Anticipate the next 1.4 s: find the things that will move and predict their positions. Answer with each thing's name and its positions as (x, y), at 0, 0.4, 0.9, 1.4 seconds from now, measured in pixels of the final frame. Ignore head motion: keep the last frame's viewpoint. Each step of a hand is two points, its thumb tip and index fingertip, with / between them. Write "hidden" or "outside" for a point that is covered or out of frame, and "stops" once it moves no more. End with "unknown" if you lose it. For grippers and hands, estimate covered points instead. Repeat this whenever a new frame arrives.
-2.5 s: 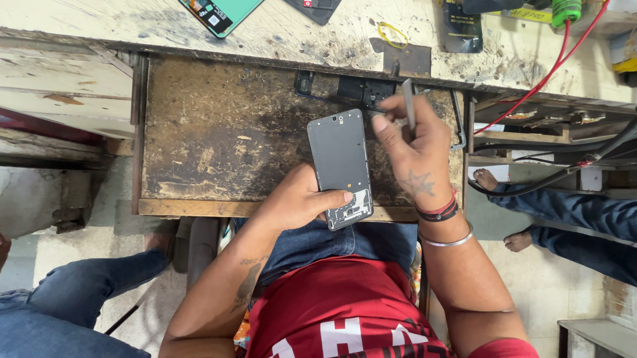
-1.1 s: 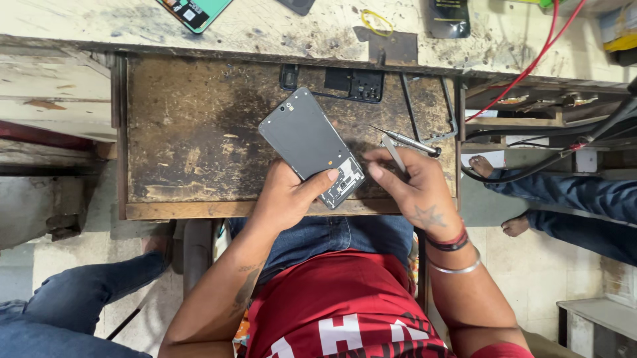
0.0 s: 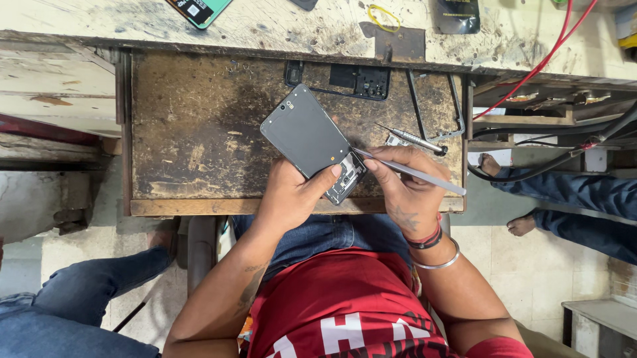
metal tweezers: (408, 171) (400, 179) (398, 179) (398, 187)

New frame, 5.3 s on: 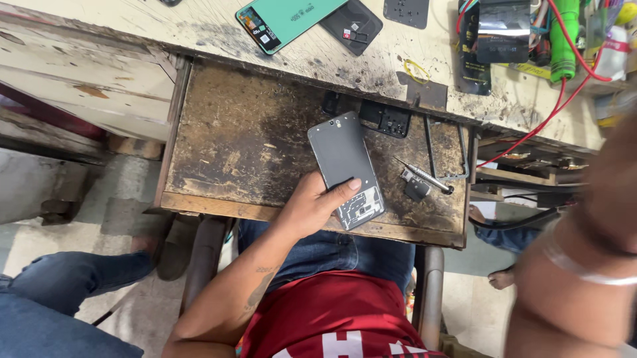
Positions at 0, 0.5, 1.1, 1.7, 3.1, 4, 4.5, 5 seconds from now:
dark grey phone chassis: (345, 169) (360, 194) (357, 202) (358, 203) (355, 209) stops
metal tweezers: hidden (432, 179) (412, 192) (409, 190) (409, 198) (405, 194) (407, 190) (400, 203)
left hand: (356, 184)/(361, 182) (366, 195)/(364, 196) (366, 203)/(355, 210) (368, 208)/(362, 187) (366, 213)/(363, 188) (365, 211)/(364, 188) (364, 210)/(361, 190) (359, 208)/(362, 183)

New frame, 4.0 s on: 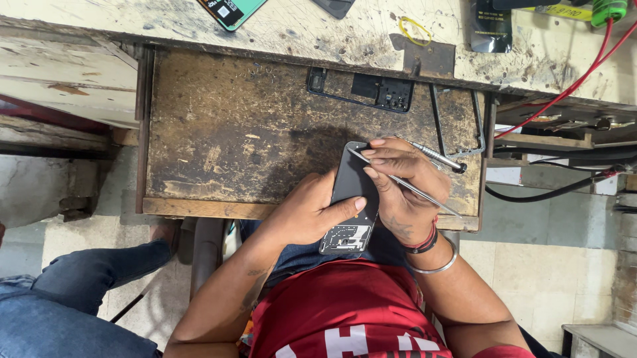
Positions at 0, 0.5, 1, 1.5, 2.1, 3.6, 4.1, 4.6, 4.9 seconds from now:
dark grey phone chassis: (353, 197) (353, 197) (350, 195) (352, 188) (390, 170) (388, 173) (396, 165) (379, 164) (362, 157)
metal tweezers: (405, 183) (408, 179) (400, 193) (455, 170) (446, 162) (443, 170) (460, 169) (452, 167) (489, 195)
left hand: (363, 201)/(362, 174) (362, 200)/(360, 177) (357, 197)/(360, 169) (358, 186)/(362, 158) (229, 37)/(210, 3) unknown
right hand: (365, 166)/(377, 167) (364, 164)/(377, 161) (360, 181)/(367, 178) (422, 161)/(422, 157) (404, 160)/(395, 143) (404, 164)/(401, 143) (417, 161)/(414, 148) (416, 166)/(408, 161) (492, 184)/(450, 178)

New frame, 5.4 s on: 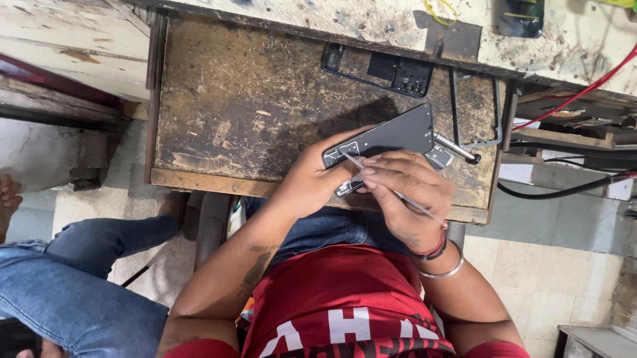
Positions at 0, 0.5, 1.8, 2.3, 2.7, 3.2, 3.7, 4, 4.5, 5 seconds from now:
metal tweezers: (394, 190) (382, 192) (401, 178) (410, 172) (403, 173) (410, 168) (415, 165) (422, 161) (433, 159) (447, 155)
right hand: (366, 178)/(369, 170) (349, 185)/(353, 174) (371, 163)/(376, 158) (382, 157)/(387, 153) (376, 158)/(381, 155) (385, 152)/(388, 148) (383, 150)/(387, 145) (395, 144)/(399, 140) (399, 143)/(403, 140) (417, 136)/(422, 132)

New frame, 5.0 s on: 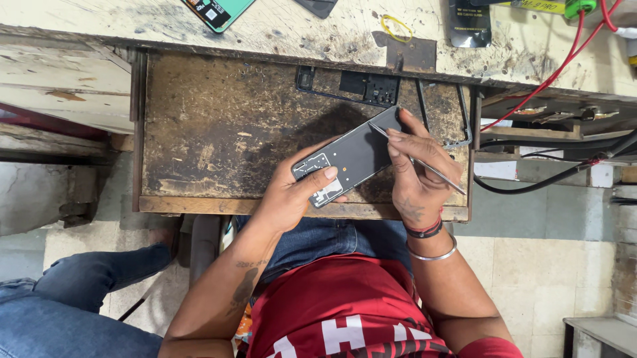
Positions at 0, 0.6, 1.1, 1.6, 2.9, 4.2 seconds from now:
metal tweezers: (418, 159) (410, 167) (430, 150) (433, 160) (440, 158) (435, 160)
right hand: (390, 144)/(393, 140) (385, 145)/(386, 145) (404, 133)/(408, 127) (414, 132)/(414, 130) (419, 137)/(421, 134) (414, 140)/(419, 136)

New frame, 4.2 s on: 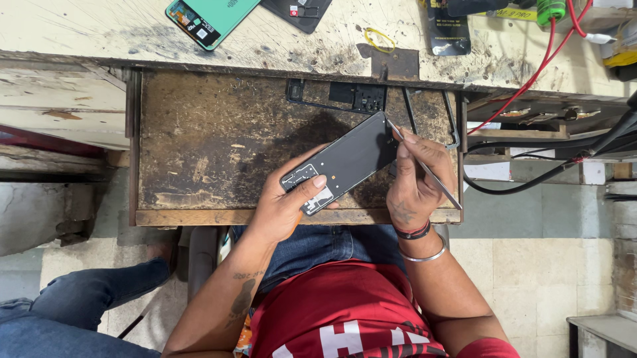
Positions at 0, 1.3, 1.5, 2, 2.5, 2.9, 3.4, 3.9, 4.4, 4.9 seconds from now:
dark grey phone chassis: (339, 163) (341, 163) (341, 163) (340, 159) (340, 158) (342, 158) (343, 159) (341, 163) (344, 163) (348, 184)
metal tweezers: (424, 164) (421, 155) (414, 158) (387, 172) (390, 170) (366, 188) (355, 192) (393, 175) (382, 176) (443, 150)
left hand: (322, 179)/(326, 148) (324, 177)/(329, 148) (325, 177)/(330, 147) (324, 175)/(328, 146) (324, 175)/(328, 145) (325, 174)/(329, 144) (325, 176)/(328, 146) (326, 177)/(326, 141) (329, 177)/(327, 175) (321, 174)/(331, 189)
right hand: (403, 145)/(407, 142) (399, 139)/(403, 133) (386, 144)/(390, 140) (362, 153)/(362, 154) (362, 152)/(363, 152) (335, 171)/(335, 172) (323, 182)/(321, 179) (363, 171)/(367, 161) (355, 178)/(357, 171) (441, 149)/(430, 132)

